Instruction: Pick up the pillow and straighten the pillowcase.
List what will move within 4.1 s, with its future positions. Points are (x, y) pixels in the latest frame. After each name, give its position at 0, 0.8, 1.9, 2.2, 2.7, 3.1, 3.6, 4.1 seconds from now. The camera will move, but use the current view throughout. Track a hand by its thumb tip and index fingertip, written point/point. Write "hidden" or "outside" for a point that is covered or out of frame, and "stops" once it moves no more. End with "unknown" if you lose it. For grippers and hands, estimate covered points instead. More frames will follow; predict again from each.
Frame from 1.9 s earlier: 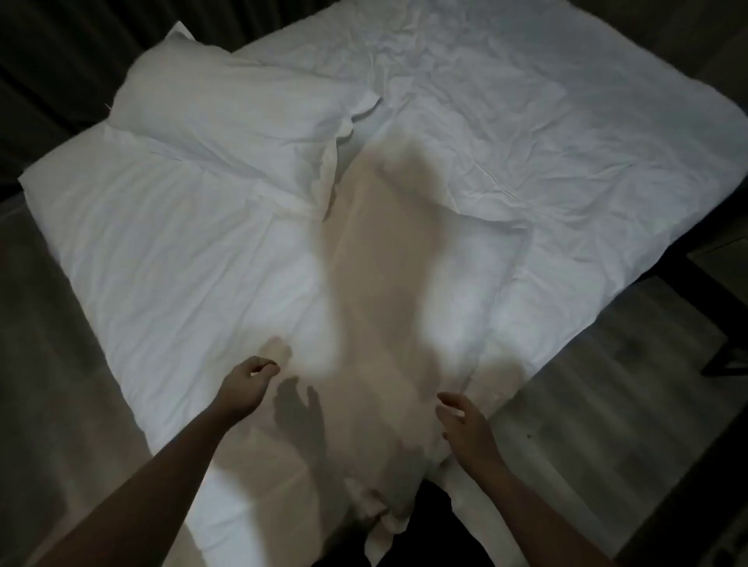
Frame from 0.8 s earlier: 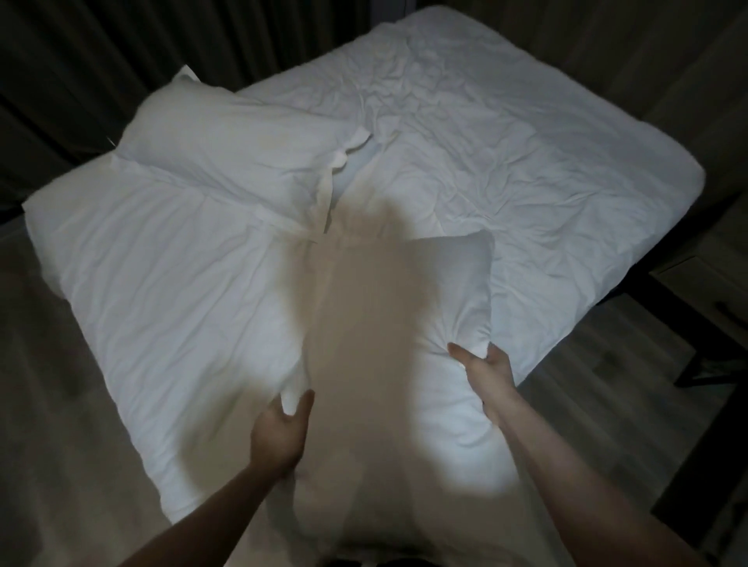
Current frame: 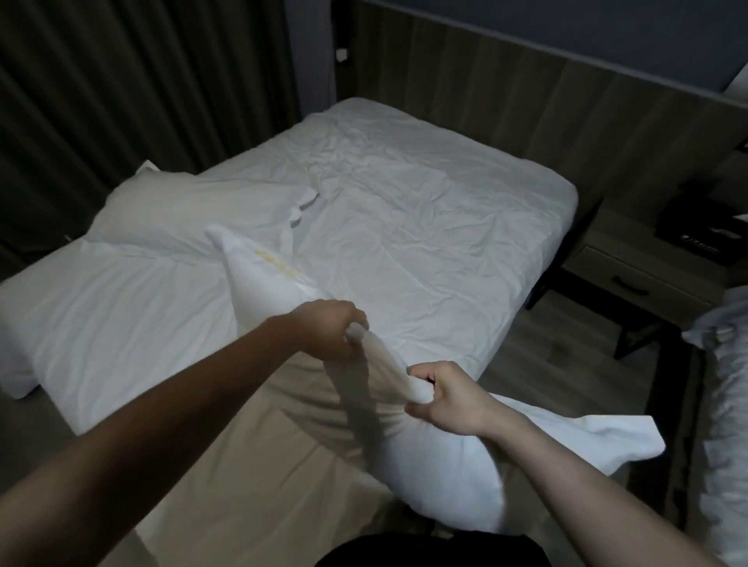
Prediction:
white pillow with yellow lettering: (392, 409) (503, 320) (583, 175) (594, 161) (584, 144) (576, 127) (570, 115) (569, 113)
left hand: (354, 349)/(365, 331) (508, 286)/(512, 285) (552, 139)/(553, 135) (564, 120)/(571, 114) (549, 106)/(553, 102) (551, 87)/(556, 81) (554, 77)/(555, 74) (554, 77)/(552, 78)
right hand: (411, 407)/(429, 399) (588, 331)/(583, 334) (650, 148)/(648, 157) (643, 137)/(652, 144) (623, 118)/(633, 120) (617, 110)/(624, 113) (608, 103)/(610, 108) (601, 98)/(602, 102)

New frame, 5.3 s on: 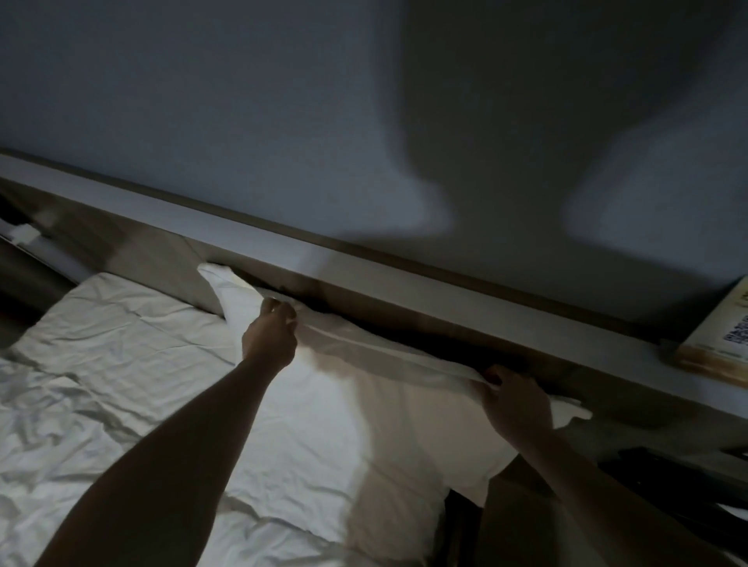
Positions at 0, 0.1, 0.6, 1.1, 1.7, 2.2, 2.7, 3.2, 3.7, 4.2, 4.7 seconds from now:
white pillow with yellow lettering: (380, 403) (380, 404) (393, 394) (388, 396) (396, 399) (396, 394) (382, 383) (380, 390) (379, 383) (387, 381) (382, 385)
left hand: (290, 324)/(293, 320) (291, 311)/(296, 310) (326, 316)/(324, 307) (340, 312)/(337, 312) (332, 305)/(336, 304) (315, 315)/(306, 299) (273, 275)/(258, 280) (266, 287)/(266, 284) (267, 291)/(247, 277) (273, 282)/(268, 276) (277, 284)/(261, 278)
right hand: (478, 379)/(483, 378) (488, 374)/(492, 377) (527, 384)/(534, 380) (529, 408)/(538, 402) (559, 386)/(565, 398) (482, 399)/(493, 379) (430, 373)/(445, 339) (483, 414)/(501, 387) (585, 399)/(616, 419) (600, 409)/(596, 401) (567, 392)/(579, 385)

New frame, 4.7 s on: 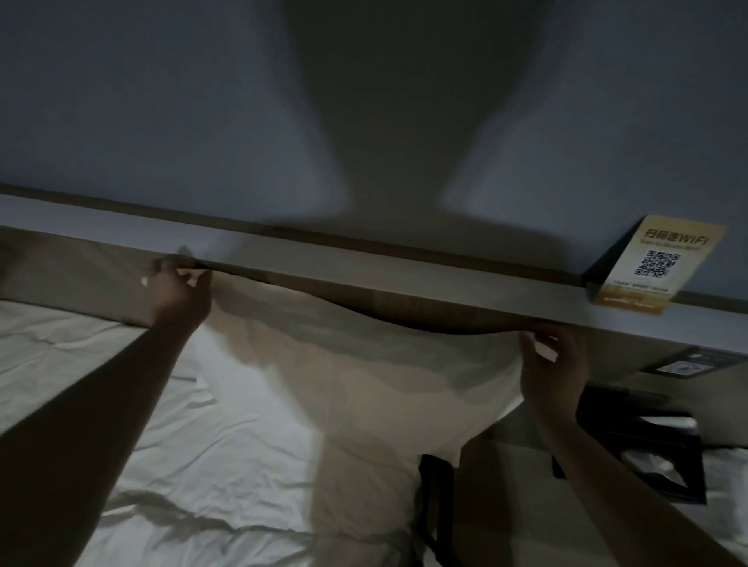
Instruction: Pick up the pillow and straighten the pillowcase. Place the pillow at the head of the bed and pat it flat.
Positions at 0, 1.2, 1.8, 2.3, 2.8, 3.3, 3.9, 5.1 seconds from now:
white pillow with yellow lettering: (345, 368) (248, 419) stops
left hand: (217, 281)/(198, 277) outside unknown
right hand: (516, 343)/(525, 334) outside outside unknown

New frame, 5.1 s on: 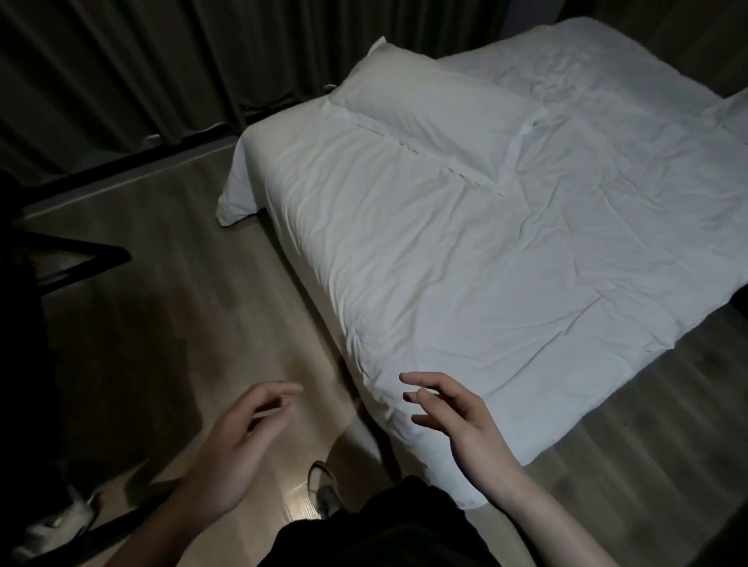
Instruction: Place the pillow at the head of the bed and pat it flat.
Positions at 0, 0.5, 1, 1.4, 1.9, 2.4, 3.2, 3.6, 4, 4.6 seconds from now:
white pillow with yellow lettering: (438, 113) (438, 113) (438, 113) (438, 113) (438, 113) (438, 113) (438, 113) (438, 113) (427, 115) (425, 162)
left hand: (291, 406)/(305, 391) (264, 262)/(274, 259) (190, 146)/(201, 139) (165, 58)/(179, 57) outside outside outside outside outside/(387, 11) (404, 53)/(409, 70)
right hand: (418, 394)/(402, 386) (368, 320)/(357, 310) (286, 132)/(280, 127) (227, 95)/(224, 91) (224, 31)/(224, 25) outside outside outside outside (368, 24)/(373, 22)

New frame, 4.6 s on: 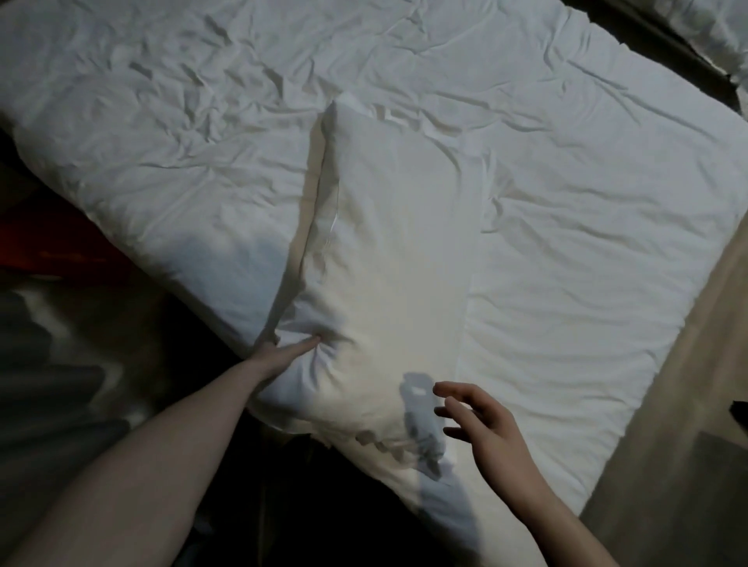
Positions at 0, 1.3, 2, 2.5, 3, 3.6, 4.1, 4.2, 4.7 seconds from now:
white pillow with yellow lettering: (386, 281) (323, 295) (170, 207) (53, 92) outside outside outside outside outside
left hand: (320, 336)/(280, 336) (160, 331)/(134, 339) outside outside outside outside outside outside outside
right hand: (450, 401)/(436, 392) (383, 218)/(388, 218) (128, 39)/(164, 81) outside outside outside outside outside outside

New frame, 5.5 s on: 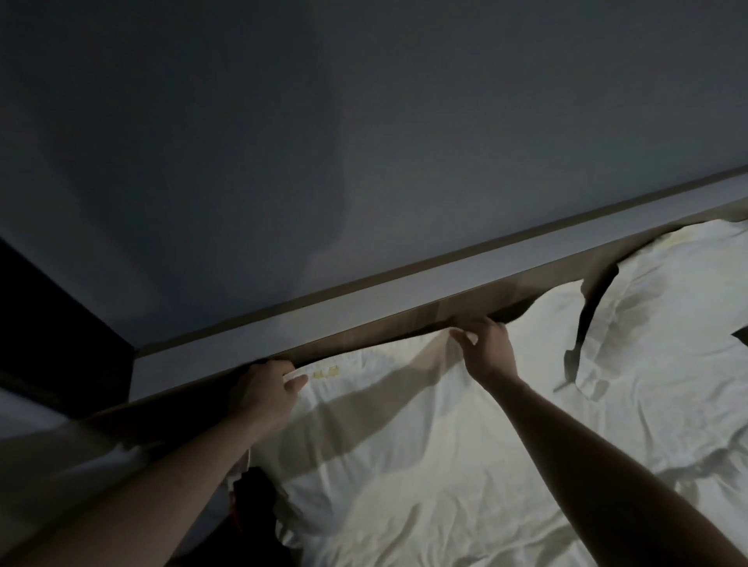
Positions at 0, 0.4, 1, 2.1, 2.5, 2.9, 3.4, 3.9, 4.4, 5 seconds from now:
white pillow with yellow lettering: (403, 409) (408, 423) (393, 418) (410, 454) (426, 437) (438, 444) (444, 445) (440, 437) (437, 430) (434, 434)
left hand: (306, 372)/(289, 389) (287, 382)/(276, 392) (263, 389)/(259, 389) (356, 440)/(353, 418) (379, 407)/(366, 374) (375, 377)/(365, 385) (374, 383)/(365, 394) (357, 369)/(353, 377) (331, 360)/(322, 366) (300, 405)/(294, 396)
right hand: (454, 332)/(455, 334) (493, 340)/(491, 336) (475, 364)/(502, 340) (534, 371)/(555, 353) (553, 335)/(570, 331) (590, 326)/(573, 330) (545, 324)/(544, 309) (537, 318)/(537, 326) (520, 304)/(516, 296) (501, 350)/(503, 333)

